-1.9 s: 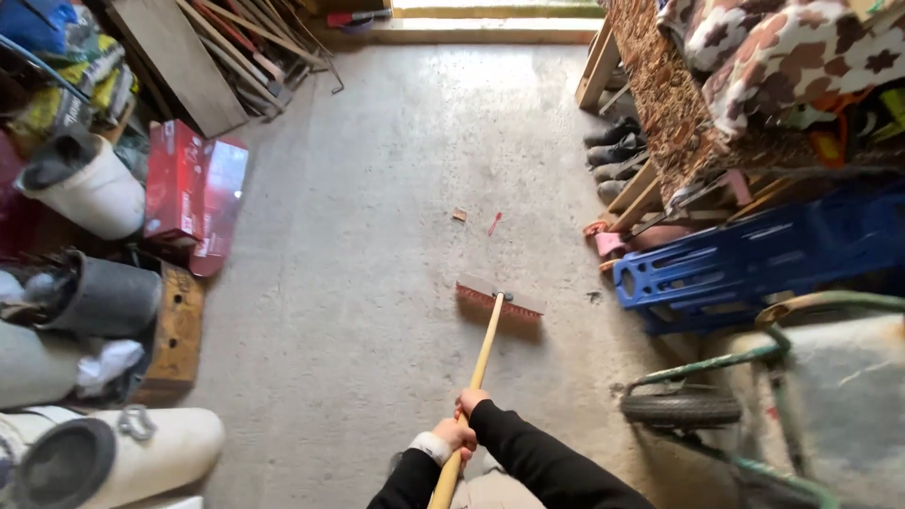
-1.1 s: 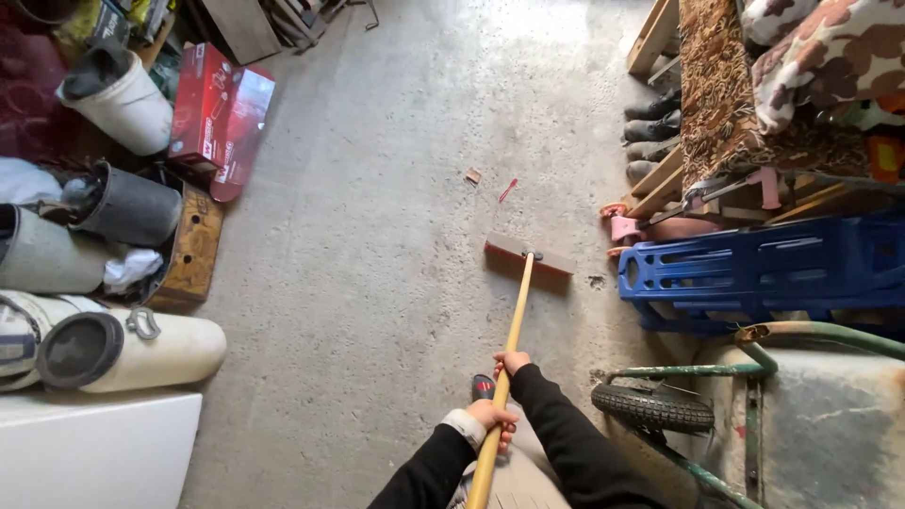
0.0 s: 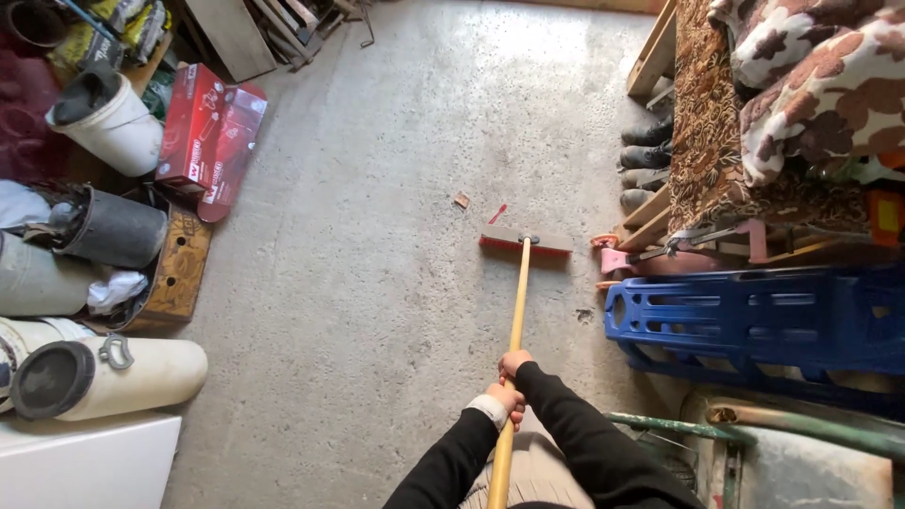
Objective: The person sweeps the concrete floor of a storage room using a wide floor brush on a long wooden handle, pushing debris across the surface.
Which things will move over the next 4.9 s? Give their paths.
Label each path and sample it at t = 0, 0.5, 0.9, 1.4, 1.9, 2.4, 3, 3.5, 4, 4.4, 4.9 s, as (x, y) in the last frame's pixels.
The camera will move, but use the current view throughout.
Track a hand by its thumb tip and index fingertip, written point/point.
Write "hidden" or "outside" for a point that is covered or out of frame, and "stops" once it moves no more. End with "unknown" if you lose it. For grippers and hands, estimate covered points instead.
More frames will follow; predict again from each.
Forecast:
wide floor brush with long wooden handle: (519, 305) (524, 308) (515, 334) (526, 322) (539, 273) (528, 291) (461, 358) (445, 328) (463, 242) (447, 226) (368, 290)
left hand: (522, 403)/(517, 396) (530, 411)/(519, 404) (521, 436)/(511, 431) (534, 426)/(522, 418) (558, 371)/(550, 371) (536, 400)/(531, 392) (457, 464)/(445, 456) (443, 432)/(429, 427) (463, 339)/(457, 338) (417, 338)/(413, 328) (324, 400)/(316, 389)
right hand: (502, 371)/(499, 373) (507, 373)/(508, 373) (497, 396)/(497, 396) (508, 386)/(509, 389) (528, 340)/(530, 342) (508, 361)/(513, 358) (440, 414)/(443, 414) (425, 392)/(428, 391) (444, 309)/(447, 308) (414, 291)/(420, 292) (335, 349)/(333, 350)

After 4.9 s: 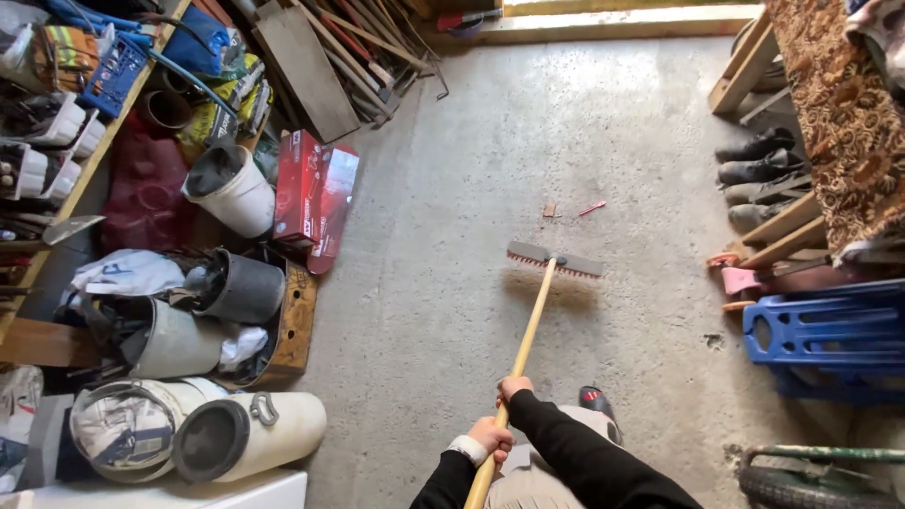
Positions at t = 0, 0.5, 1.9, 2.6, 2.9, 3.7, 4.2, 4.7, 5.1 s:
wide floor brush with long wooden handle: (533, 324) (511, 333) (537, 229) (471, 264) (434, 273) (456, 221) (479, 207) (471, 181) (430, 189)
small red plastic utensil: (593, 208) (593, 208) (583, 171) (598, 204) stops
small brown rectangular scrap: (549, 209) (549, 209) (549, 136) (567, 169) stops
left hand: (515, 440)/(502, 429) (492, 443)/(477, 435) (504, 337)/(506, 331) (426, 362)/(421, 353) (385, 366)/(379, 355) (401, 297)/(397, 288) (433, 295)/(426, 284) (416, 254)/(415, 249) (370, 261)/(367, 254)
right hand: (502, 386)/(500, 387) (481, 392)/(479, 397) (506, 298)/(506, 297) (433, 321)/(431, 320) (394, 327)/(395, 324) (415, 269)/(414, 268) (440, 259)/(436, 260) (436, 230)/(444, 230) (392, 236)/(398, 234)

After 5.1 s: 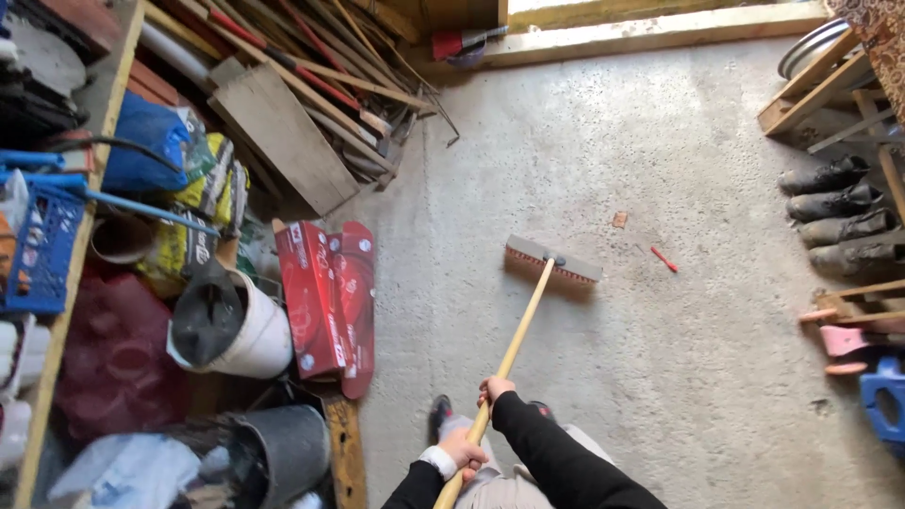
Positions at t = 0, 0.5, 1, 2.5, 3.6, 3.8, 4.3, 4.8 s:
wide floor brush with long wooden handle: (525, 325) (459, 329) (472, 282) (465, 209) (467, 192) (502, 197) (486, 169) (477, 150)
left hand: (487, 459)/(477, 445) (394, 453)/(390, 439) (398, 392)/(397, 377) (377, 267)/(372, 259) (357, 226)/(362, 223) (406, 248)/(411, 239) (373, 207)/(381, 204) (372, 178)/(374, 172)
right hand: (482, 388)/(490, 386) (415, 385)/(416, 381) (426, 338)/(424, 336) (419, 243)/(427, 246) (398, 223)/(400, 219) (441, 235)/(443, 238) (428, 209)/(429, 206) (420, 184)/(420, 179)

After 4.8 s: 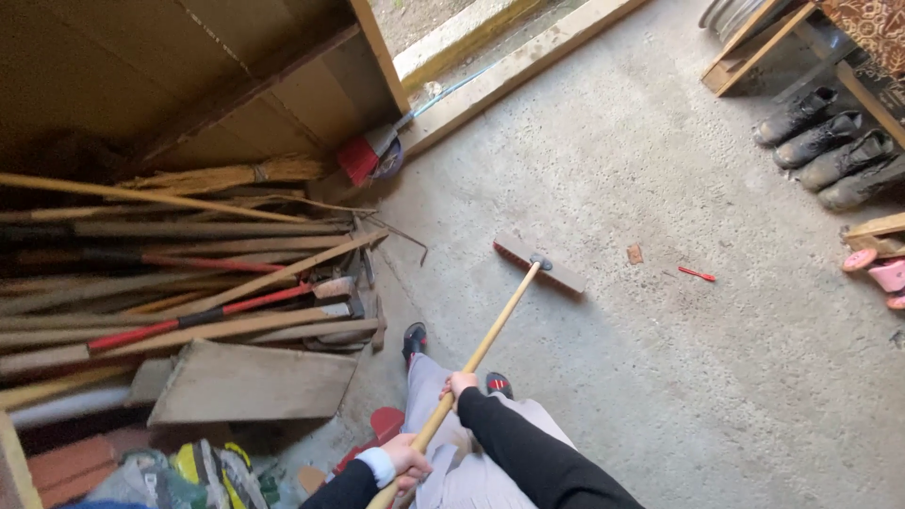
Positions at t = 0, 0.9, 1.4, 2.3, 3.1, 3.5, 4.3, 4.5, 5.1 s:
wide floor brush with long wooden handle: (498, 325) (477, 263) (400, 272) (468, 235) (379, 259) (443, 220) (385, 239) (377, 240) (459, 190)
left hand: (431, 469)/(424, 454) (348, 355)/(350, 341) (269, 370)/(288, 362) (353, 335)/(356, 326) (262, 372)/(279, 368) (349, 314)/(350, 305) (273, 358)/(284, 352) (269, 356)/(285, 355) (380, 275)/(382, 265)
right hand: (451, 382)/(448, 379) (421, 304)/(423, 300) (342, 316)/(345, 315) (416, 290)/(416, 287) (326, 317)/(332, 313) (402, 273)/(407, 272) (332, 304)/(333, 300) (326, 305)/(325, 301) (426, 240)/(432, 236)

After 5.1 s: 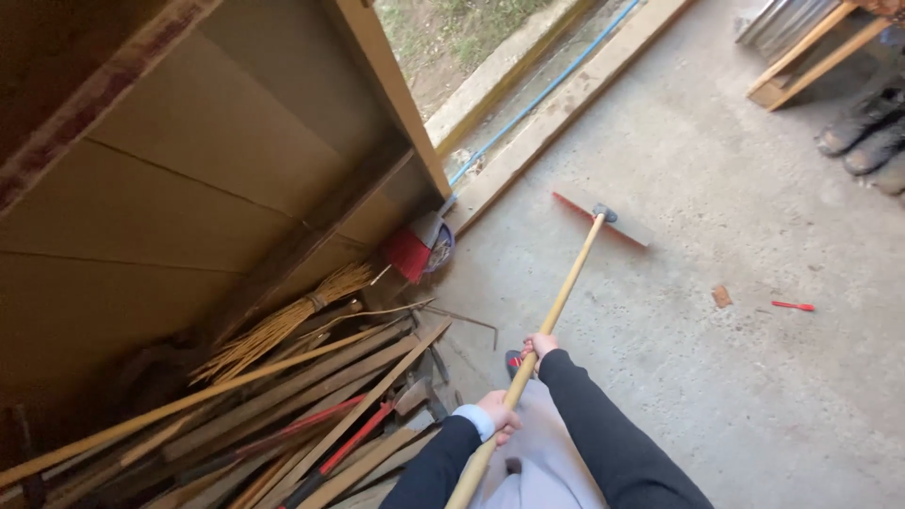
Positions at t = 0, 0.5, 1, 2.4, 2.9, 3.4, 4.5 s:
wide floor brush with long wooden handle: (563, 294) (607, 354) (684, 404) outside (833, 285) (766, 248) (820, 347)
small red plastic utensil: (793, 305) (793, 305) (793, 305) (793, 305) (799, 289) (754, 258) (730, 227)
small brown rectangular scrap: (721, 296) (721, 296) (721, 296) (721, 296) (721, 296) (757, 285) (869, 267)
left hand: (518, 424)/(514, 409) (520, 466)/(519, 447) (561, 476)/(564, 460) (886, 327)/(864, 328) (774, 293)/(757, 293) (685, 221)/(672, 230) (824, 336)/(792, 338)
right hand: (524, 342)/(532, 338) (548, 373)/(556, 374) (604, 380)/(614, 394) (796, 299)/(803, 307) (712, 288)/(706, 288) (656, 244)/(666, 248) (711, 332)/(713, 337)

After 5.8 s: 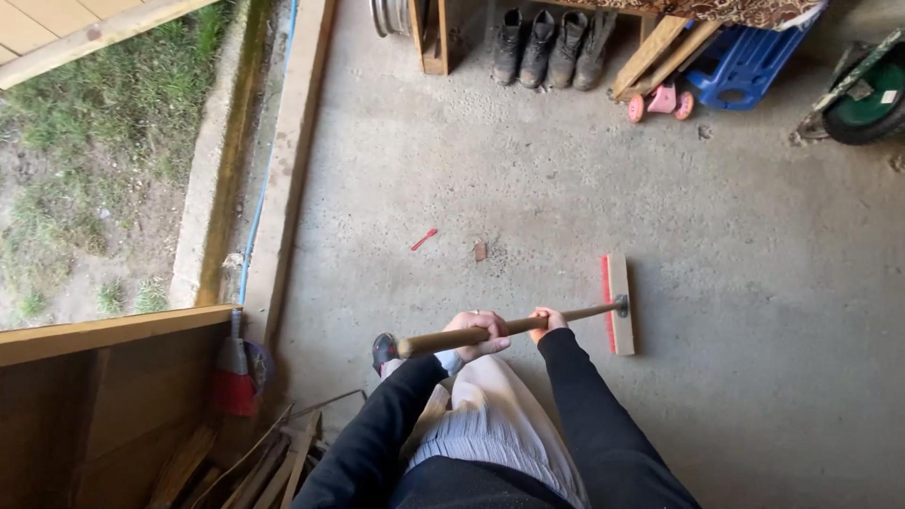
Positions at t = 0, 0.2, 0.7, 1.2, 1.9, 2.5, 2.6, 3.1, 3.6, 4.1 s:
wide floor brush with long wooden handle: (563, 317) (566, 321) (455, 302) (354, 287) (534, 290) (484, 294) (454, 297) (336, 302) (346, 250) (326, 128)
small red plastic utensil: (424, 239) (424, 239) (424, 239) (387, 246) (407, 241) (407, 241) (407, 241) (338, 264) (317, 224) (291, 178)
small brown rectangular scrap: (481, 252) (481, 252) (481, 252) (403, 250) (422, 250) stops
left hand: (512, 344)/(492, 348) (517, 339)/(495, 347) (352, 339)/(335, 360) (234, 344)/(211, 370) (468, 324)/(447, 334) (401, 336)/(382, 355) (359, 342)/(341, 364) (213, 397)/(192, 425) (204, 361)/(205, 378) (264, 180)/(269, 201)
right hand: (536, 307)/(546, 312) (534, 314)/(544, 318) (421, 308)/(429, 308) (335, 289)/(346, 288) (510, 282)/(521, 286) (459, 303)/(465, 302) (429, 306)/(436, 305) (324, 322)/(335, 317) (344, 266)/(359, 260) (333, 167)/(342, 165)

